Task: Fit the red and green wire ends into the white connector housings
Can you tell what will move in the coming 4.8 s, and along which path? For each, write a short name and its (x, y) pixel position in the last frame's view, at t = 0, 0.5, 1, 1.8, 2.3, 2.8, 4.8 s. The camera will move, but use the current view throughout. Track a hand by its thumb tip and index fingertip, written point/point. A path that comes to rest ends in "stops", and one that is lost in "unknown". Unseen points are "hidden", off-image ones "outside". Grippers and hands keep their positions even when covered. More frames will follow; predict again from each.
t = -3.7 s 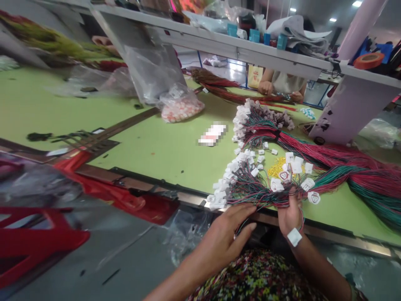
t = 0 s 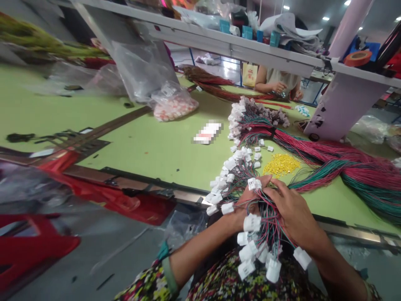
bundle of red and green wires with white connectors: (263, 219) (248, 210) (242, 198) (244, 180) (254, 199) (239, 194) (243, 203)
right hand: (278, 209)/(261, 191) (261, 200)/(255, 188) (261, 199)/(261, 174) (261, 207)/(259, 197) (265, 210)/(266, 175) (263, 211)/(263, 184) (278, 197)/(273, 197)

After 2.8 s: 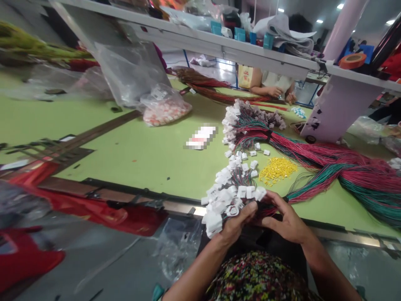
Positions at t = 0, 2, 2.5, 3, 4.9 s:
bundle of red and green wires with white connectors: (234, 202) (239, 212) (233, 210) (231, 211) (237, 223)
right hand: (260, 220)/(260, 190) (275, 204)/(270, 205) (274, 187)/(271, 189) (270, 186)/(268, 188) (268, 214)/(268, 207)

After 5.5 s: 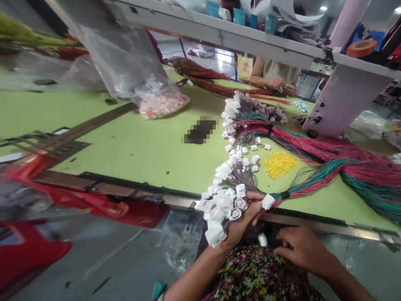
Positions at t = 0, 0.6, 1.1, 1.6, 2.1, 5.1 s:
bundle of red and green wires with white connectors: (231, 208) (236, 213) (231, 211) (230, 211) (230, 215) (239, 228)
small yellow plastic insert: hidden hidden hidden (276, 178) (270, 202) hidden
left hand: (261, 200)/(264, 199) (272, 211)/(271, 205) (266, 205)/(267, 199) stops
right hand: (275, 244)/(276, 243) (278, 203)/(276, 206) (277, 180)/(276, 182) (277, 181)/(275, 183) (274, 205)/(269, 205) (272, 214)/(271, 206)

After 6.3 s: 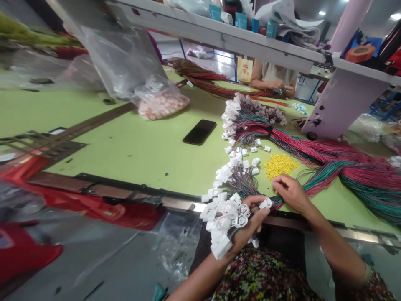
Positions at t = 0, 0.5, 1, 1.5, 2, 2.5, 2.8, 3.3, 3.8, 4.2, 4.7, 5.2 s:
bundle of red and green wires with white connectors: (228, 216) (228, 215) (229, 222) (228, 224) (230, 227) (230, 227) (226, 224) (225, 222) (225, 225) (225, 222) (225, 222) (227, 226)
small yellow plastic insert: (273, 182) (271, 200) (271, 210) (270, 208) (271, 206) (273, 204) (274, 204) (274, 203) (275, 202) (274, 203) (274, 204) (274, 214)
left hand: (268, 207)/(266, 201) (267, 204)/(265, 200) (267, 213)/(266, 205) (267, 214)/(268, 204) (268, 215)/(269, 206) (268, 216)/(269, 206) (268, 215)/(266, 203) (268, 213)/(266, 203) (269, 215)/(266, 205) (268, 212)/(267, 203) (269, 212)/(267, 204) (268, 216)/(269, 205)
right hand: (273, 183)/(272, 188) (274, 202)/(268, 201) (274, 209)/(270, 210) (272, 210)/(270, 209) (272, 211)/(273, 209) (273, 209)/(274, 207) (277, 206)/(275, 206) (276, 205)/(275, 206) (274, 205)/(274, 204) (276, 207)/(271, 204) (273, 206)/(273, 204) (273, 217)/(273, 214)

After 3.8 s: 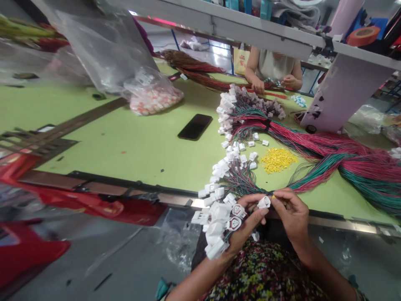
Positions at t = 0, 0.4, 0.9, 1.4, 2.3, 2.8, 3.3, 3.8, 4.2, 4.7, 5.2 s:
bundle of red and green wires with white connectors: (222, 219) (223, 217) (223, 217) (225, 220) (227, 225) (228, 225) (231, 213) (231, 194) (238, 209) (232, 211) (228, 209)
small yellow plastic insert: (273, 196) (273, 197) (272, 198) (272, 208) (271, 207) (272, 205) hidden hidden hidden hidden hidden
left hand: (267, 209)/(265, 199) (266, 207)/(265, 198) (267, 207)/(265, 198) (267, 210)/(267, 200) (267, 212)/(268, 202) (267, 210)/(269, 202) (271, 206)/(272, 196) (268, 189)/(271, 178) (273, 213)/(272, 182) (273, 205)/(269, 198) (271, 202)/(268, 197)
right hand: (272, 199)/(273, 198) (274, 201)/(269, 199) (271, 200)/(271, 198) (271, 211)/(271, 208) (273, 210)/(271, 208) (272, 209)/(273, 204) (274, 204)/(273, 197) (276, 245)/(270, 246) (263, 208)/(258, 201) (277, 190)/(272, 190) (274, 177)/(270, 178)

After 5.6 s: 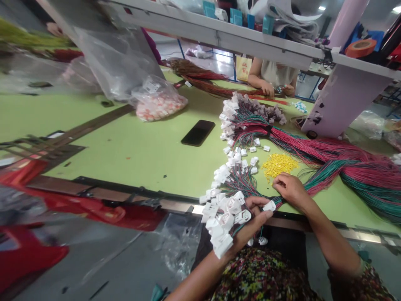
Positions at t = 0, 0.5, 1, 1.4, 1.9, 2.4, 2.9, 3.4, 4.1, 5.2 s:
bundle of red and green wires with white connectors: (229, 217) (226, 216) (225, 224) (225, 228) (226, 229) (231, 229) (240, 234) (247, 234) (229, 220) (229, 222)
small yellow plastic insert: hidden (271, 182) (273, 207) (272, 212) (273, 212) hidden hidden hidden hidden hidden
left hand: (272, 209)/(269, 204) (270, 208)/(267, 203) (267, 213)/(264, 205) (268, 214)/(267, 207) (269, 215)/(267, 209) (273, 217)/(271, 211) (276, 224)/(282, 231) (279, 228)/(274, 218) (274, 223)/(272, 210) (275, 222)/(273, 210)
right hand: (275, 185)/(274, 188) (272, 184)/(270, 187) (278, 211)/(270, 211) (278, 213)/(270, 212) (274, 211)/(273, 210) (272, 216)/(270, 207) (280, 233)/(276, 231) (271, 221)/(267, 212) (273, 185)/(268, 186) (269, 181)/(267, 185)

